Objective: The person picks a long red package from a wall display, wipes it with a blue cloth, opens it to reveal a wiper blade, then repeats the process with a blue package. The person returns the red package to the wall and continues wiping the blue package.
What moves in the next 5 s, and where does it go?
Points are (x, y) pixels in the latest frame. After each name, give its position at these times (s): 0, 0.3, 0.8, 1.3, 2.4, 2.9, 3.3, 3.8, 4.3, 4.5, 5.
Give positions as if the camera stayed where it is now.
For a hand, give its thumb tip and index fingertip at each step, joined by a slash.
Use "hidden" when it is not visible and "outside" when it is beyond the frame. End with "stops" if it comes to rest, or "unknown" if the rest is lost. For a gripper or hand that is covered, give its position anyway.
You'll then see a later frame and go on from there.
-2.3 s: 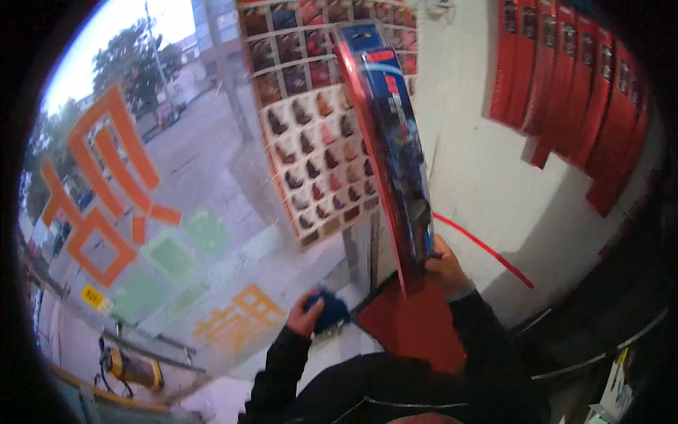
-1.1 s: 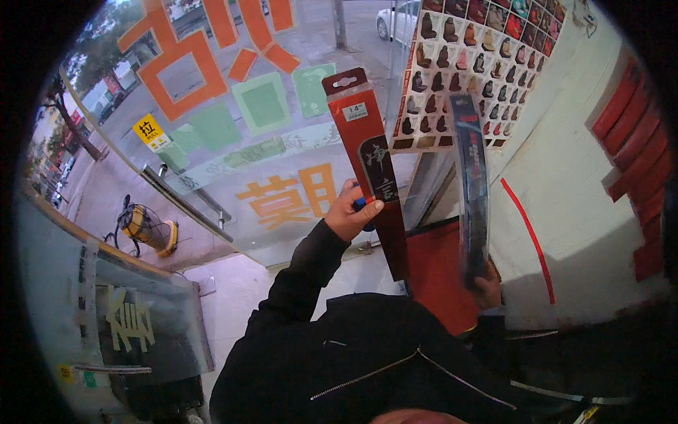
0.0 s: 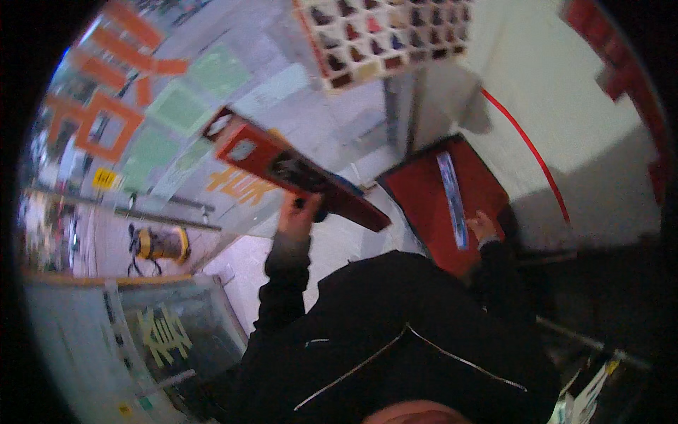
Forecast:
long red wiper blade box: (297, 176) (351, 173) (356, 160) (324, 156) (327, 159) (337, 170) (297, 169) (306, 175) (290, 186) (285, 187) (260, 197)
blue cloth: (322, 206) (350, 210) (274, 181) (235, 159) (230, 223) (270, 194) (229, 213) (313, 231) (277, 219) (279, 227) (302, 139)
left hand: (316, 197)/(314, 187) (359, 203)/(358, 185) (259, 184)/(241, 164) (279, 179)/(228, 152) (194, 212)/(196, 195) (290, 244)/(280, 228) (239, 208)/(215, 203) (288, 187)/(283, 171) (258, 185)/(263, 171) (263, 187)/(267, 169) (222, 187)/(231, 172)
right hand: (464, 221)/(472, 211) (384, 215)/(383, 175) (353, 184)/(356, 165) (332, 180)/(332, 164) (329, 182)/(328, 164) (333, 180)/(324, 159) (324, 177)/(311, 156) (315, 179)/(295, 150) (303, 170)/(291, 158) (307, 196)/(292, 179) (311, 128)/(300, 123)

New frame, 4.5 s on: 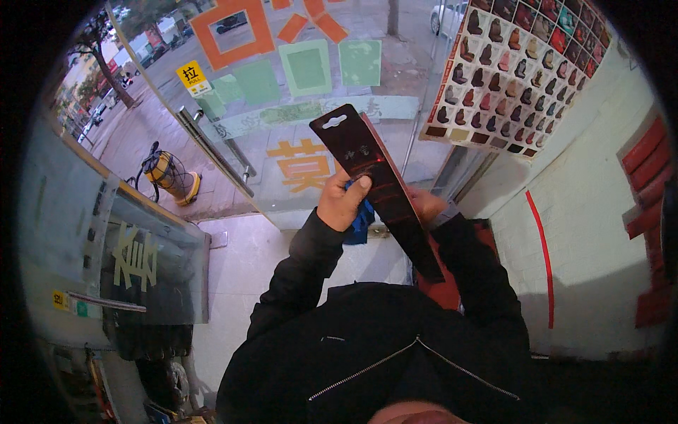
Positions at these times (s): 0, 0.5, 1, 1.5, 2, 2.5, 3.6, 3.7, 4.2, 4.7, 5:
long red wiper blade box: (386, 191) (351, 186) (377, 188) (354, 175) (303, 121) (314, 132) (334, 174) (324, 156) (250, 166) (256, 177) (272, 178)
blue cloth: (360, 220) (405, 161) (388, 152) (352, 180) (353, 131) (361, 150) (371, 196) (364, 184) (370, 201) (398, 208) (408, 204)
left hand: (368, 179)/(376, 167) (324, 156)/(336, 150) (358, 170)/(358, 151) (307, 153)/(329, 136) (313, 159)/(323, 146) (303, 153)/(312, 128) (247, 143)/(286, 102) (302, 153)/(321, 118) (219, 157)/(237, 130) (200, 173)/(220, 138) (219, 170)/(246, 151)
right hand: (387, 209)/(376, 187) (420, 157)/(409, 147) (348, 162)/(365, 151) (332, 188)/(359, 184) (311, 164)/(351, 107) (337, 183)/(367, 163) (360, 231)/(375, 189) (358, 226)/(372, 183) (373, 229)/(380, 194) (391, 224)/(393, 195) (407, 207)/(401, 182)

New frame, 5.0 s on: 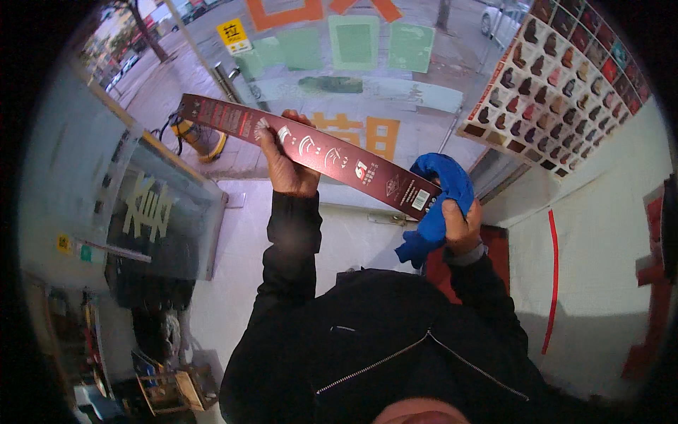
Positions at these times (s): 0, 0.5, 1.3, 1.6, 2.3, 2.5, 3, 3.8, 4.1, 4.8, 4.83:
long red wiper blade box: (309, 147) (254, 193) (218, 151) (242, 162) (247, 145) (265, 128) (260, 180) (267, 171) (277, 178) (301, 190) (300, 190)
blue cloth: (443, 199) (409, 200) (255, 190) (197, 119) (278, 162) (301, 163) (308, 170) (322, 162) (323, 175) stops
left hand: (256, 131)/(287, 116) (199, 200)/(217, 173) (241, 198)/(247, 168) (274, 229)/(284, 205) (248, 208)/(279, 185) (259, 190)/(272, 182) (234, 171)/(195, 159) (240, 167)/(209, 160) (254, 168)/(220, 160) (324, 217)/(290, 163) (322, 217)/(288, 162)
right hand: (442, 202)/(439, 176) (409, 198)/(407, 186) (241, 229)/(241, 178) (181, 161)/(182, 116) (253, 172)/(250, 150) (271, 154)/(268, 140) (298, 193)/(288, 172) (314, 185)/(303, 164) (313, 204)/(302, 174) (319, 225)/(290, 171) (318, 225)/(290, 170)

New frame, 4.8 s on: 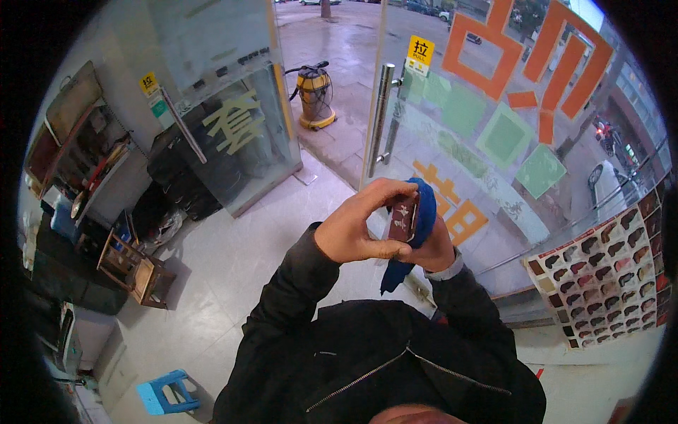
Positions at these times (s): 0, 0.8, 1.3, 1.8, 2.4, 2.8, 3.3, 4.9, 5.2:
long red wiper blade box: (403, 220) (402, 225) (384, 239) (377, 245) (373, 252) (369, 257) (367, 263) (379, 248) (380, 249)
blue cloth: (421, 218) (422, 219) (406, 219) (395, 229) (388, 237) (384, 245) (384, 249) (399, 227) (397, 228)
left hand: (407, 255)/(414, 195) (398, 252)/(411, 197) (370, 250)/(383, 219) (365, 252)/(375, 228) (357, 256)/(369, 244) (349, 264)/(364, 252) (351, 268)/(366, 258) (363, 258)/(366, 228) (366, 261)/(366, 230)
right hand: (393, 256)/(400, 197) (388, 254)/(399, 203) (389, 253)/(391, 216) (381, 263)/(382, 227) (378, 278)/(374, 237) (376, 288)/(367, 247) (372, 288)/(367, 254) (386, 258)/(383, 222) (383, 262)/(384, 230)

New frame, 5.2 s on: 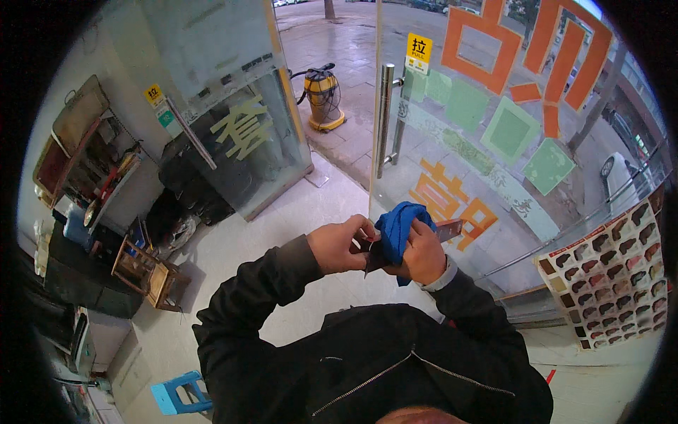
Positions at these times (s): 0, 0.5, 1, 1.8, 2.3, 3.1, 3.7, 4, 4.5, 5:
long red wiper blade box: (383, 252) (419, 246) (416, 247) (380, 256) (377, 259) (383, 265) (398, 270) (395, 270) (377, 280) (382, 261)
blue cloth: (400, 230) (401, 233) (397, 234) (397, 243) (400, 241) (403, 243) (407, 242) (403, 243) (393, 253) (399, 249)
left hand: (369, 264)/(369, 233) (367, 268)/(371, 239) (359, 265)/(366, 239) (374, 271)/(375, 237) (364, 263)/(377, 240) (369, 271)/(379, 246) (382, 274)/(391, 249) (376, 277)/(378, 246) (371, 261)/(373, 252) (371, 268)/(373, 258)
right hand: (388, 265)/(387, 233) (386, 268)/(388, 239) (384, 267)/(384, 241) (382, 279)/(378, 242) (387, 277)/(384, 242) (399, 260)/(390, 237) (397, 285)/(391, 244) (394, 290)/(389, 242) (387, 293)/(378, 254) (383, 284)/(381, 250)

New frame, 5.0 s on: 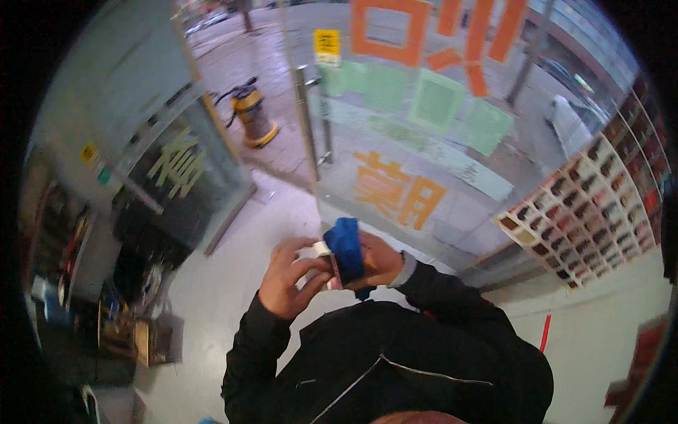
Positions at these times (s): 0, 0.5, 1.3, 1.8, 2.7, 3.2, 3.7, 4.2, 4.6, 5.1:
long red wiper blade box: (332, 267) (328, 252) (341, 272) (326, 279) (289, 257) (336, 199) (375, 203) (386, 190) (389, 189) (391, 185)
blue cloth: (346, 250) (351, 241) (357, 239) (345, 251) (415, 226) (397, 242) (374, 230) (374, 228) (363, 245) (381, 229)
left hand: (322, 277)/(320, 268) (325, 283)/(327, 277) (351, 305)/(326, 237) (345, 313)/(327, 243) (198, 276)/(199, 255) (218, 271)/(233, 259) (279, 278)/(296, 265) (286, 274)/(304, 261) (286, 269)/(311, 259) (303, 274)/(314, 263)
right hand: (341, 288)/(328, 256) (340, 276)/(336, 235) (348, 284)/(336, 244) (345, 289)/(329, 255) (422, 210)/(424, 205) (399, 228)/(397, 212) (389, 197)/(381, 184) (382, 199)/(383, 176) (368, 220)/(372, 191) (392, 185)/(392, 163)

